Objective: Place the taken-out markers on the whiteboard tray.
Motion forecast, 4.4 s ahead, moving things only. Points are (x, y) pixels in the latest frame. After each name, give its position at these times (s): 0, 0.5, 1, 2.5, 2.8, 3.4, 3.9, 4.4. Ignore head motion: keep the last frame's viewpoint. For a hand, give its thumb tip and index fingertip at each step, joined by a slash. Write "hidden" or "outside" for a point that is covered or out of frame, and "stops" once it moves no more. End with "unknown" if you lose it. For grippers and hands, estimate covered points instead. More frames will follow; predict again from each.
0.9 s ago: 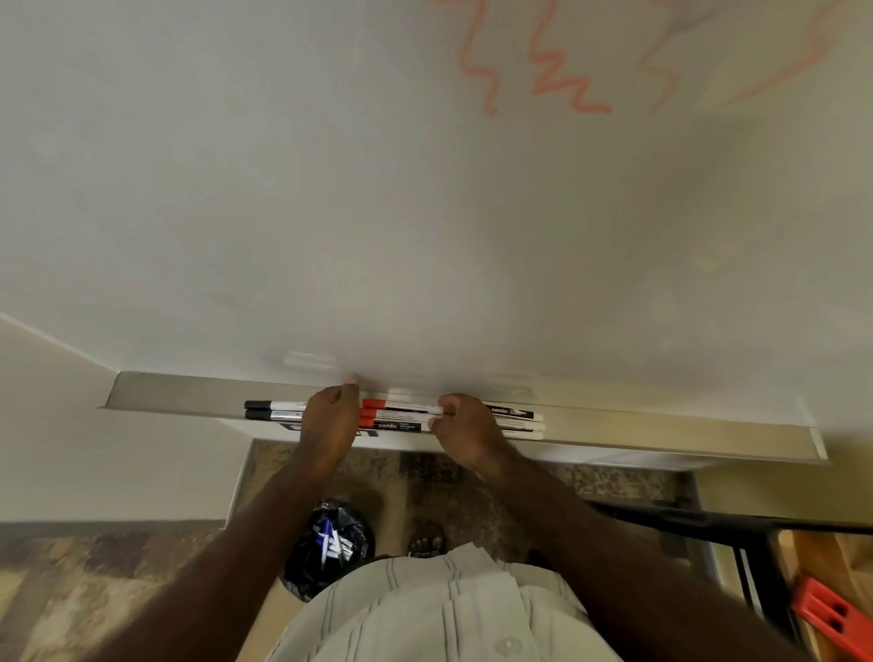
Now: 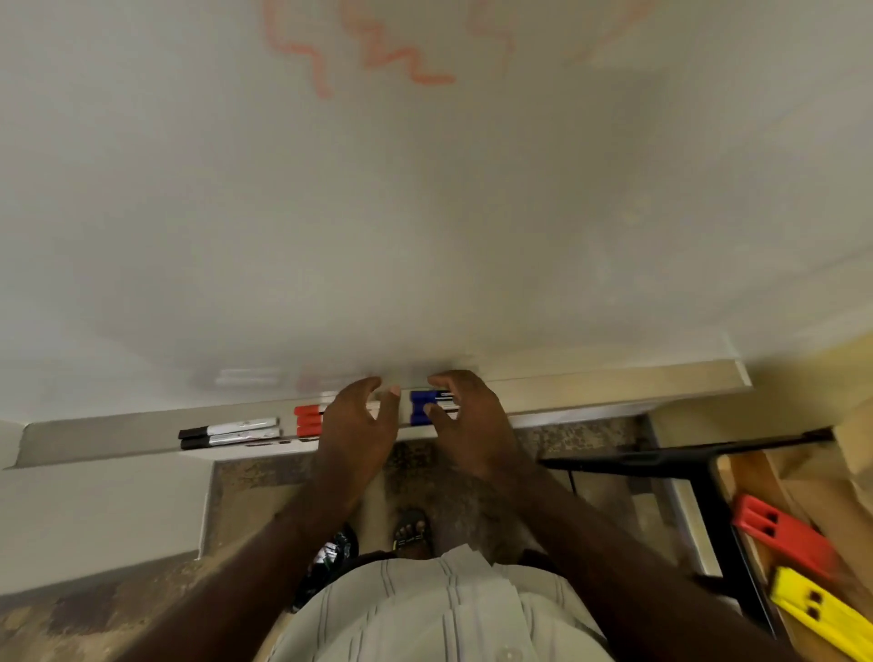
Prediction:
yellow whiteboard eraser: (824, 613) (824, 613) (824, 613) (667, 462) (590, 398) (564, 386) (569, 393) (569, 393)
left hand: (393, 386)/(378, 377) (616, 470)/(593, 426) (814, 598)/(808, 556) (645, 475)/(638, 471) (560, 418)/(566, 413) (537, 408)/(539, 405) (663, 440)/(662, 433) (783, 528)/(767, 523)
right hand: (430, 405)/(432, 381) (612, 460)/(618, 431) (826, 601)/(840, 580) (702, 483)/(686, 483) (627, 414)/(609, 415) (593, 406)/(577, 400) (700, 453)/(693, 443) (835, 552)/(819, 545)

